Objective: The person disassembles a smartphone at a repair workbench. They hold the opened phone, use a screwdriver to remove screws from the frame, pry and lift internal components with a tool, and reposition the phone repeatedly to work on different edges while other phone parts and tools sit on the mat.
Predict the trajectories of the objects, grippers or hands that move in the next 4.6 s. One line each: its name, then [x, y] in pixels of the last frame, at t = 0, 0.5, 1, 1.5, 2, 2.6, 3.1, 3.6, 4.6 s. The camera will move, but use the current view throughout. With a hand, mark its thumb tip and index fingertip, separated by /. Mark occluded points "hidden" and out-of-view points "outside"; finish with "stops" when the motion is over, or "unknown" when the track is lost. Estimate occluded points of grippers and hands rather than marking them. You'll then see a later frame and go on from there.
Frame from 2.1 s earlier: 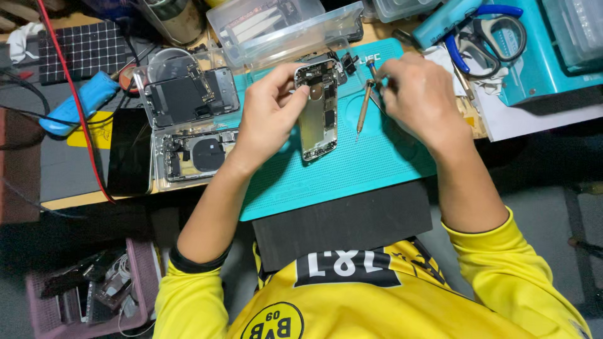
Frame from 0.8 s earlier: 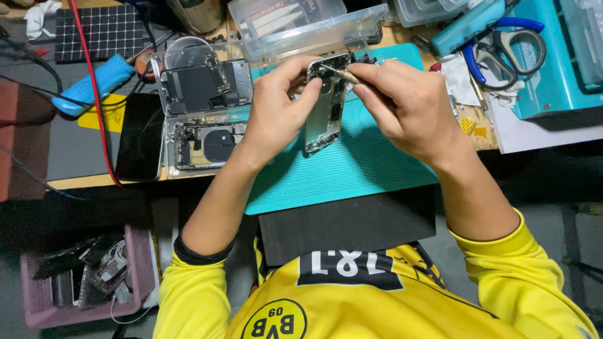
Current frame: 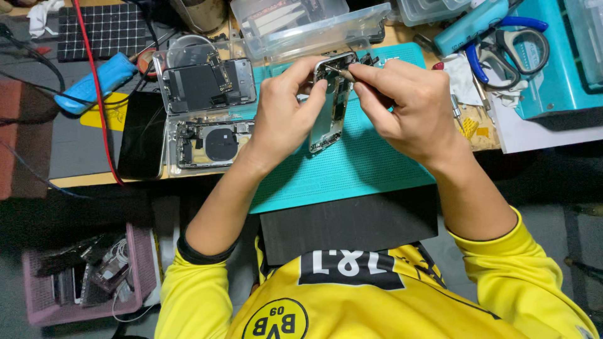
opened silver smartphone chassis: [330, 104] [336, 106] [339, 105] [338, 105] [337, 105] [334, 104] [313, 98] [309, 100] [305, 102]
brass precision screwdriver: [351, 76] [364, 77] [366, 75] [367, 77] [381, 83] [377, 81] [386, 70] [394, 84] [390, 78]
left hand: [325, 80]/[328, 59] [336, 87]/[336, 60] [338, 90]/[339, 62] [337, 91]/[338, 61] [334, 89]/[336, 60] [333, 89]/[336, 58] [304, 76]/[308, 52] [298, 77]/[301, 56] [295, 77]/[297, 55]
right hand: [358, 82]/[356, 69] [371, 74]/[372, 81] [375, 69]/[372, 73] [373, 74]/[372, 78] [364, 84]/[367, 74] [366, 80]/[362, 71] [387, 75]/[387, 62] [388, 89]/[385, 78] [393, 79]/[376, 78]

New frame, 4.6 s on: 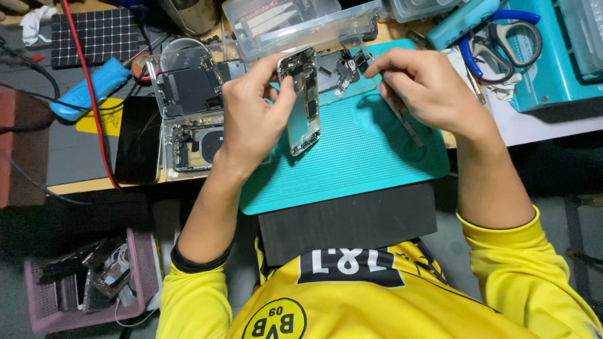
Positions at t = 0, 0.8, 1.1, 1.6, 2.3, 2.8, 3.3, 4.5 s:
opened silver smartphone chassis: [301, 102] [282, 109] [292, 112] [304, 109] [318, 106] [318, 111] [306, 91] [300, 85]
brass precision screwdriver: [384, 75] [339, 39] [327, 40] [367, 32] [368, 53] [374, 58] [368, 76] [380, 78]
left hand: [290, 77]/[290, 54] [262, 82]/[265, 64] [270, 86]/[276, 66] [284, 81]/[290, 62] [298, 85]/[302, 59] [309, 90]/[311, 73] [292, 72]/[288, 50] [304, 92]/[305, 86]
right hand: [387, 76]/[370, 75] [322, 54]/[325, 58] [316, 55]/[316, 58] [349, 44]/[337, 41] [339, 71]/[341, 68] [344, 75]/[344, 69] [341, 95]/[344, 86] [381, 72]/[374, 73]

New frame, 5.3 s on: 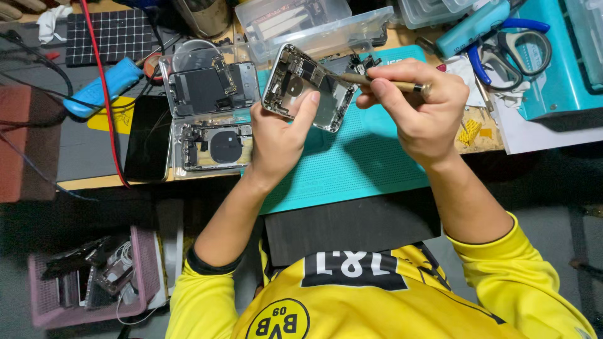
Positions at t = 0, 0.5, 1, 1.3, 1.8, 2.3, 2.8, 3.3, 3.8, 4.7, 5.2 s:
opened silver smartphone chassis: [309, 89] [305, 94] [308, 92] [310, 91] [320, 96] [314, 90] stops
brass precision screwdriver: [381, 83] [362, 87] [365, 89] [368, 91] [358, 92] [366, 96] [366, 101] stops
left hand: [313, 96]/[314, 99] [312, 94]/[308, 75] [313, 94]/[311, 78] [314, 97]/[312, 72] [317, 109]/[318, 73] [319, 101]/[319, 80] [318, 96]/[314, 78] [318, 97]/[314, 78] [321, 94]/[317, 75] [321, 93]/[317, 76] [322, 95]/[316, 81]
right hand: [378, 82]/[374, 73] [363, 87]/[362, 81] [356, 88]/[358, 82] [359, 94]/[361, 87] [354, 100]/[356, 93] [358, 93]/[354, 92] [354, 105]/[352, 90] [355, 102]/[353, 88] [358, 102]/[354, 88] stops

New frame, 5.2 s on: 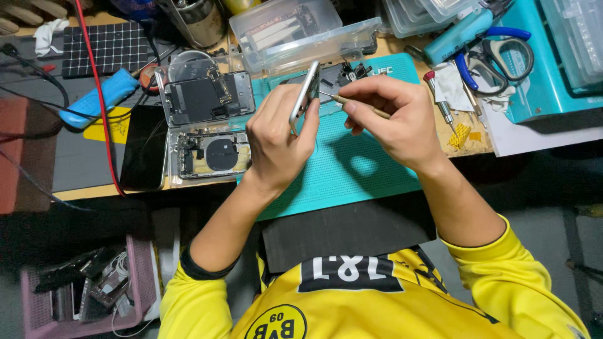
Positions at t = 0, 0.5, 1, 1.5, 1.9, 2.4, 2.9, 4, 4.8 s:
opened silver smartphone chassis: [305, 95] [303, 95] [301, 94] [301, 94] [300, 95] [295, 91] [265, 89] [262, 95] [308, 89]
brass precision screwdriver: [362, 105] [361, 105] [361, 104] [360, 104] [361, 104] [353, 95] [375, 73] [340, 44] [360, 97]
left hand: [315, 102]/[309, 88] [314, 101]/[307, 89] [312, 102]/[305, 93] [313, 101]/[306, 92] [313, 100]/[305, 93] [307, 95]/[299, 91] [280, 88]/[277, 81] [275, 95]/[273, 87] [316, 88]/[319, 86]
right hand: [350, 104]/[343, 93] [348, 106]/[343, 93] [348, 104]/[340, 94] [349, 103]/[340, 93] [348, 104]/[344, 90] [355, 102]/[349, 92] [368, 109]/[355, 63] [331, 59]/[325, 58] [336, 95]/[342, 80]

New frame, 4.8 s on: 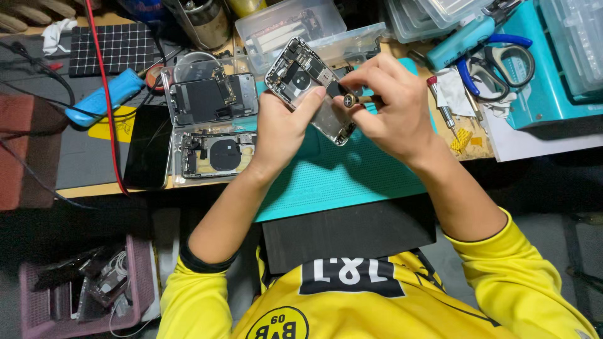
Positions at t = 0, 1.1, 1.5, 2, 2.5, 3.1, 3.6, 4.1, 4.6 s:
opened silver smartphone chassis: [312, 91] [326, 94] [324, 95] [322, 94] [321, 96] [318, 94] [323, 96] [313, 106] [328, 113]
brass precision screwdriver: [363, 100] [361, 106] [359, 107] [359, 109] [357, 107] [362, 106] [442, 61] [406, 145] [377, 144]
metal tweezers: [398, 124] [398, 124] [398, 124] [398, 124] [398, 124] [398, 124] [398, 124] [398, 124] [385, 101]
left hand: [320, 91]/[322, 89] [328, 101]/[332, 96] [327, 102]/[329, 97] [325, 101]/[326, 96] [324, 102]/[328, 94] [319, 99]/[321, 97] [316, 100]/[319, 94] [303, 95]/[309, 86] [335, 109]/[337, 97]
right hand: [339, 98]/[345, 83] [349, 99]/[358, 82] [347, 99]/[358, 86] [348, 100]/[354, 83] [347, 97]/[357, 83] [349, 97]/[358, 82] [411, 51]/[380, 63] [392, 103]/[400, 97] [382, 107]/[399, 99]

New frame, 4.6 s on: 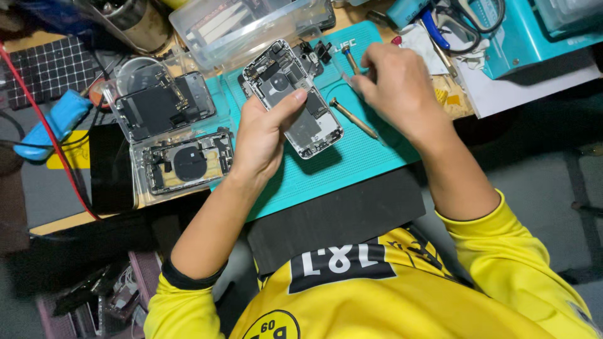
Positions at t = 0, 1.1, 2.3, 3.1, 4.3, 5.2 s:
opened silver smartphone chassis: [293, 99] [275, 97] [266, 93] [269, 95] [271, 99] [275, 99]
metal tweezers: [347, 77] [326, 101] [317, 111] [318, 111] [319, 112] [316, 104]
left hand: [299, 94]/[300, 80] [288, 89]/[290, 76] [275, 91]/[286, 78] [280, 94]/[293, 79] [283, 93]/[289, 77] [276, 92]/[286, 80]
right hand: [353, 79]/[370, 67] [332, 94]/[329, 77] [330, 98]/[323, 83] [330, 96]/[322, 80] [328, 96]/[320, 82] [326, 89]/[321, 77]

